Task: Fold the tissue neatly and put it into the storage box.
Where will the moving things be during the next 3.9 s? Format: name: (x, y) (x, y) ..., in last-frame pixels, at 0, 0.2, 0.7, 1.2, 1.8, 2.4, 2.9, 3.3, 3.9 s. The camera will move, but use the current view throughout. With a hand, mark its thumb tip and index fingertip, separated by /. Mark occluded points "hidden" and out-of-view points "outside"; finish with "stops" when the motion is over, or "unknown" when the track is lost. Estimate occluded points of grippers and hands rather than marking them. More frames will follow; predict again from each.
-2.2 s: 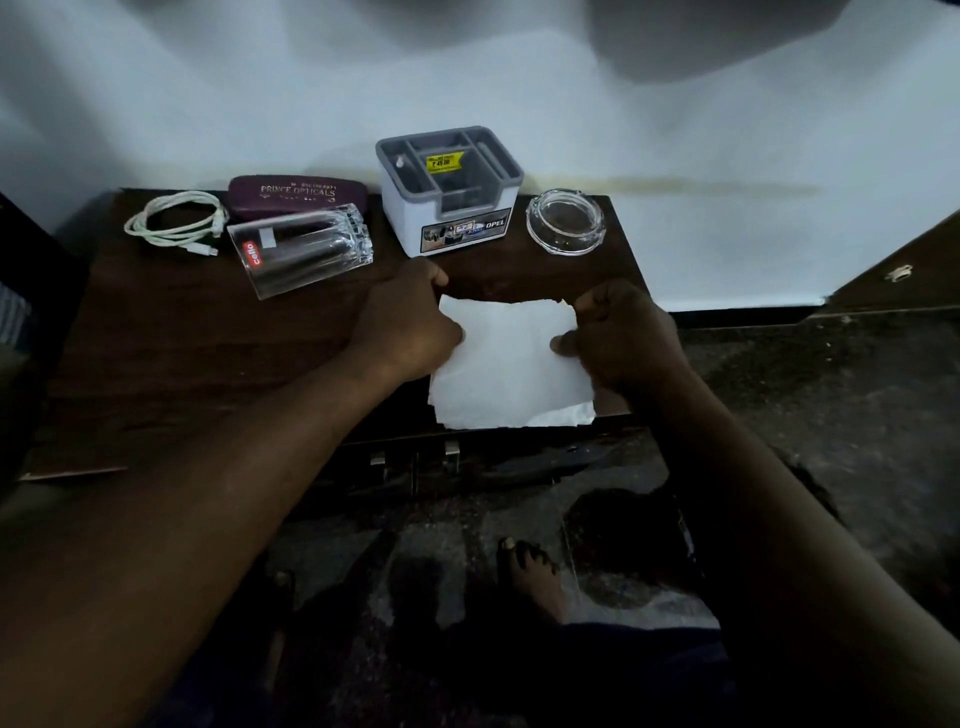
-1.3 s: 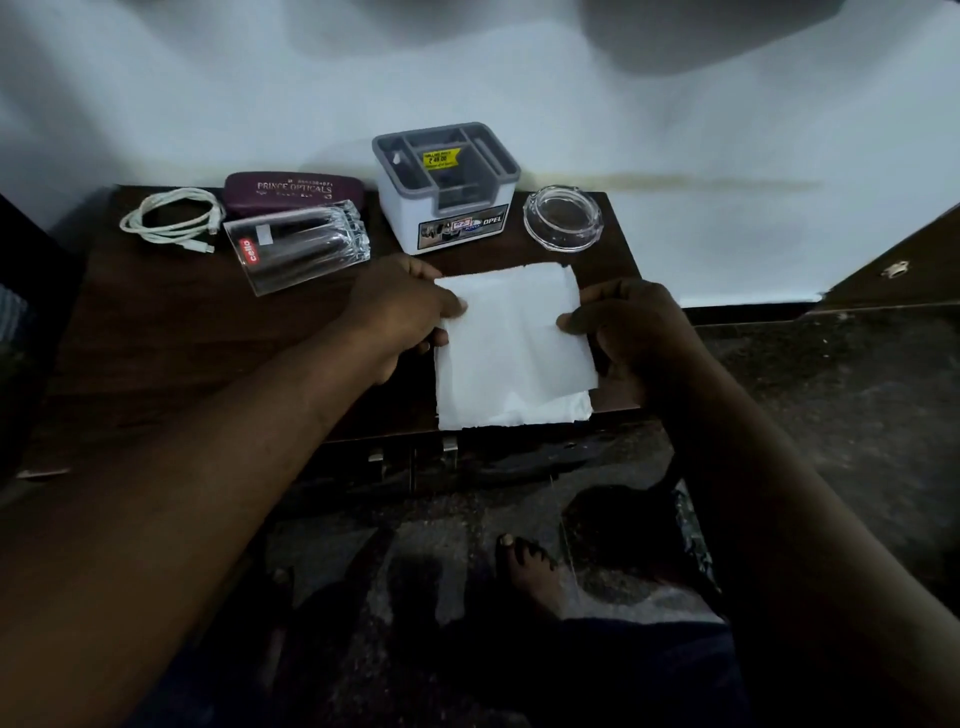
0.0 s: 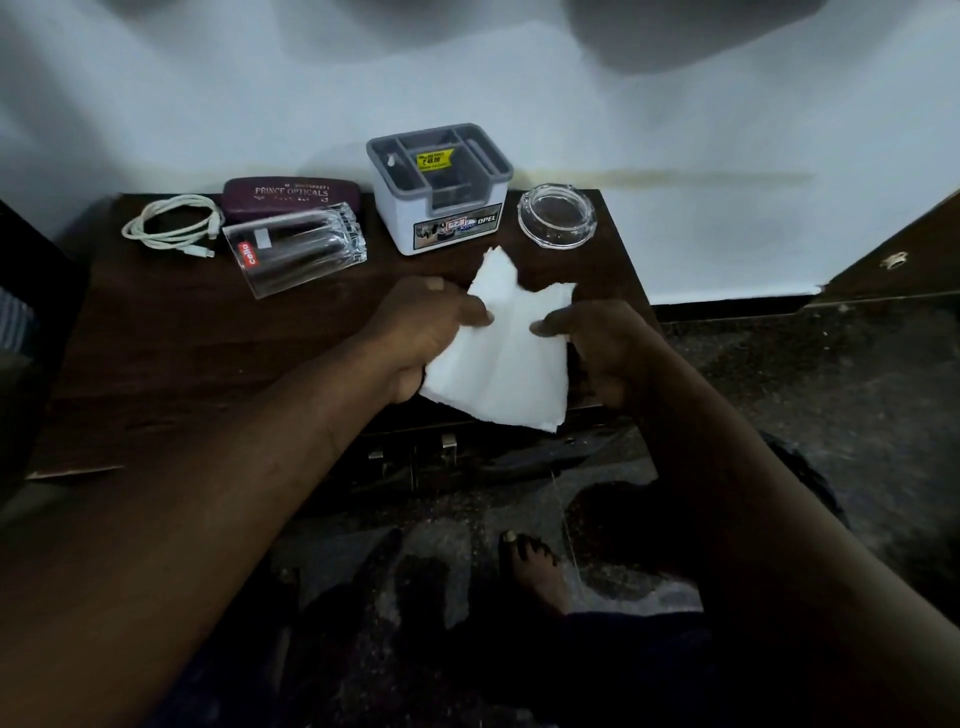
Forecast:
white tissue stack: (507, 348) (504, 299) (484, 257) (460, 269) (463, 247) (475, 259) (472, 280) (468, 261) (429, 247)
left hand: (490, 322)/(476, 313) (471, 278)/(459, 264) (444, 245)/(447, 227) (418, 241)/(439, 235) (434, 236)/(430, 207) (449, 246)/(425, 237) (455, 276)/(436, 249) (445, 258)/(434, 231) (420, 212)/(430, 249)
right hand: (519, 332)/(526, 329) (523, 315)/(526, 305) (503, 275)/(515, 250) (492, 246)/(464, 230) (489, 232)/(513, 208) (481, 252)/(502, 247) (471, 287)/(490, 271) (484, 255)/(499, 242) (437, 254)/(449, 230)

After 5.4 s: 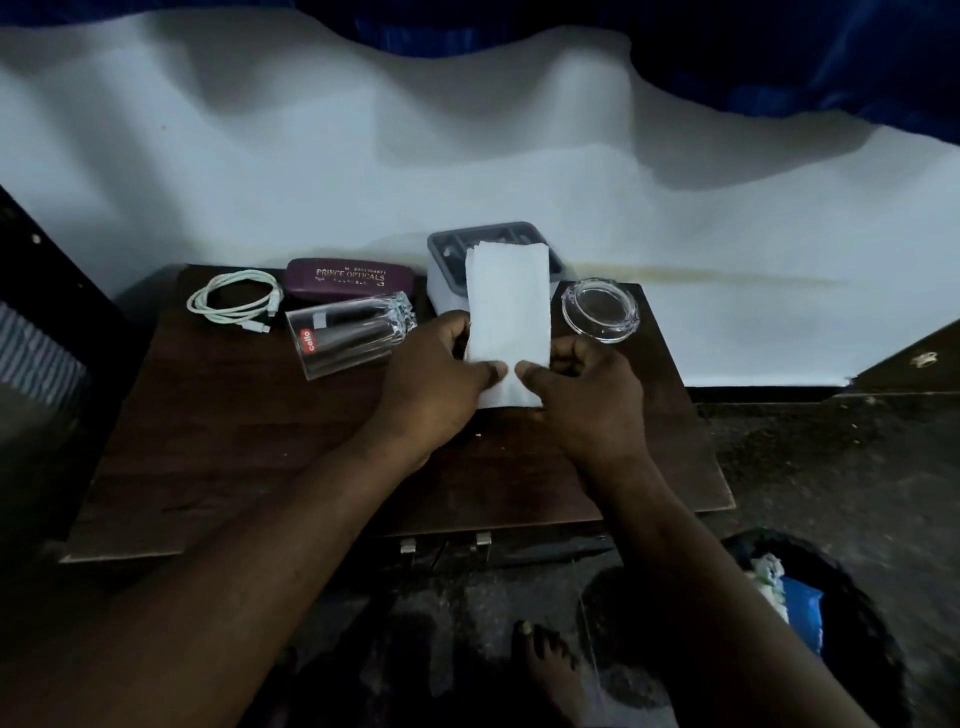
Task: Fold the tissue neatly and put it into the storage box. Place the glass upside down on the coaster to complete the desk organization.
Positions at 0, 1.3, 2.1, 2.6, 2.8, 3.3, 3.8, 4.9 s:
white tissue stack: (507, 321) (484, 160) (494, 179) (492, 195) stops
grey and white storage box: (453, 270) (453, 270) (453, 270) (453, 270) (453, 270) (512, 268) (502, 271) (491, 268)
clear drinking glass: (350, 335) (350, 335) (350, 335) (350, 335) (350, 335) hidden hidden (374, 319)
left hand: (502, 361)/(498, 326) (476, 214)/(462, 177) (474, 200)/(455, 206) (469, 214)/(452, 217) (466, 220)/(447, 223) (511, 270)/(470, 239) (488, 263)/(454, 263) (366, 339)/(356, 267)
right hand: (517, 354)/(528, 352) (511, 203)/(511, 193) (493, 211)/(515, 212) (496, 209)/(527, 218) (500, 204)/(530, 213) (510, 224)/(526, 211) (520, 271)/(534, 255) (470, 388)/(489, 377)

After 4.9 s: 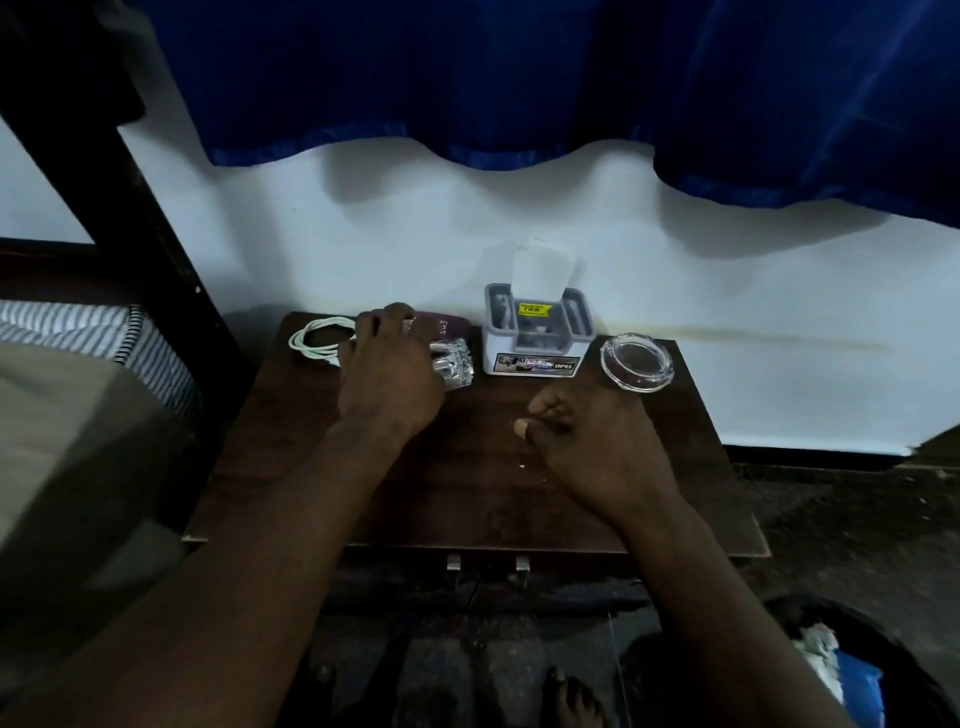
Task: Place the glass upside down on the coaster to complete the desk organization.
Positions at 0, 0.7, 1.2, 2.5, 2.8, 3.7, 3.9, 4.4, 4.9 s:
clear drinking glass: (442, 365) (521, 431) (579, 387) (568, 374) (574, 373) (615, 360) (638, 340) (657, 332) (648, 330)
round glass coaster: (636, 362) (636, 362) (636, 362) (646, 354) (642, 358) (668, 362) (677, 363) stops
left hand: (433, 381)/(429, 323) (565, 428)/(505, 421) (613, 387)/(578, 383) (601, 376)/(563, 344) (607, 376)/(567, 348) (638, 373)/(600, 334) (643, 385)/(609, 314) (640, 398)/(604, 330) (634, 395)/(603, 327)
right hand: (519, 426)/(536, 418) (551, 407)/(569, 430) (632, 388)/(650, 390) (674, 338)/(647, 339) (650, 345)/(653, 371) (611, 371)/(610, 340) (636, 334)/(639, 323) (641, 326)/(675, 325) (633, 330)/(675, 315)

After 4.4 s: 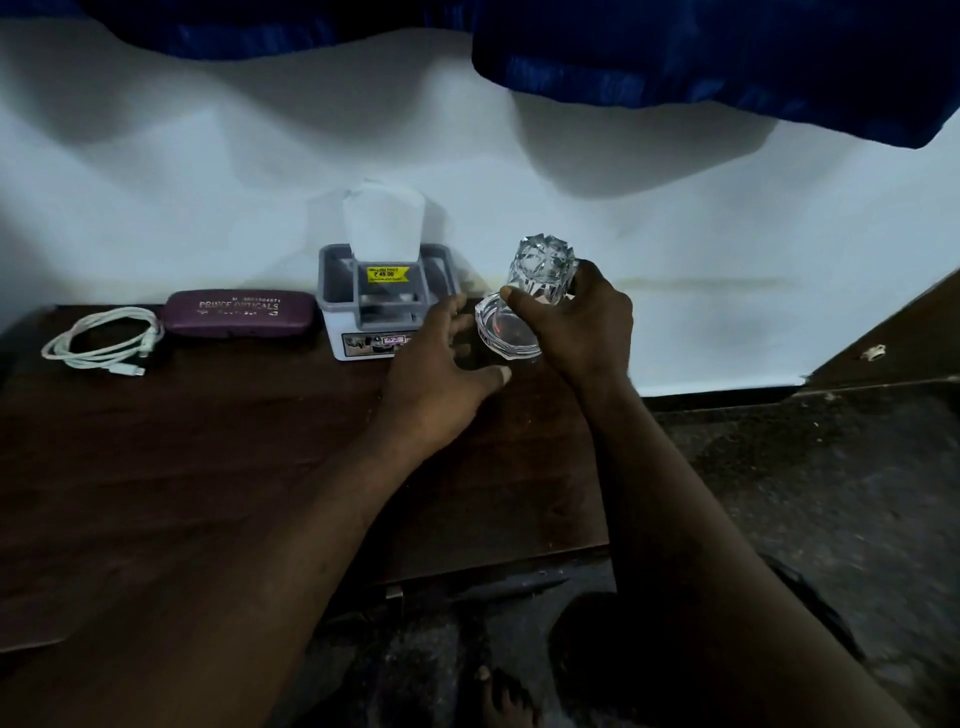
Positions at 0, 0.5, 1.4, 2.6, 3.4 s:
clear drinking glass: (533, 288) (524, 287) (524, 288) (513, 283) (512, 286)
left hand: (511, 372)/(465, 292) (504, 369)/(461, 289) (501, 373)/(464, 298) (489, 371)/(460, 305) (492, 381)/(464, 306)
right hand: (509, 282)/(553, 278) (503, 289)/(553, 266) (486, 345)/(555, 279) (497, 315)/(536, 279) (498, 334)/(570, 265)

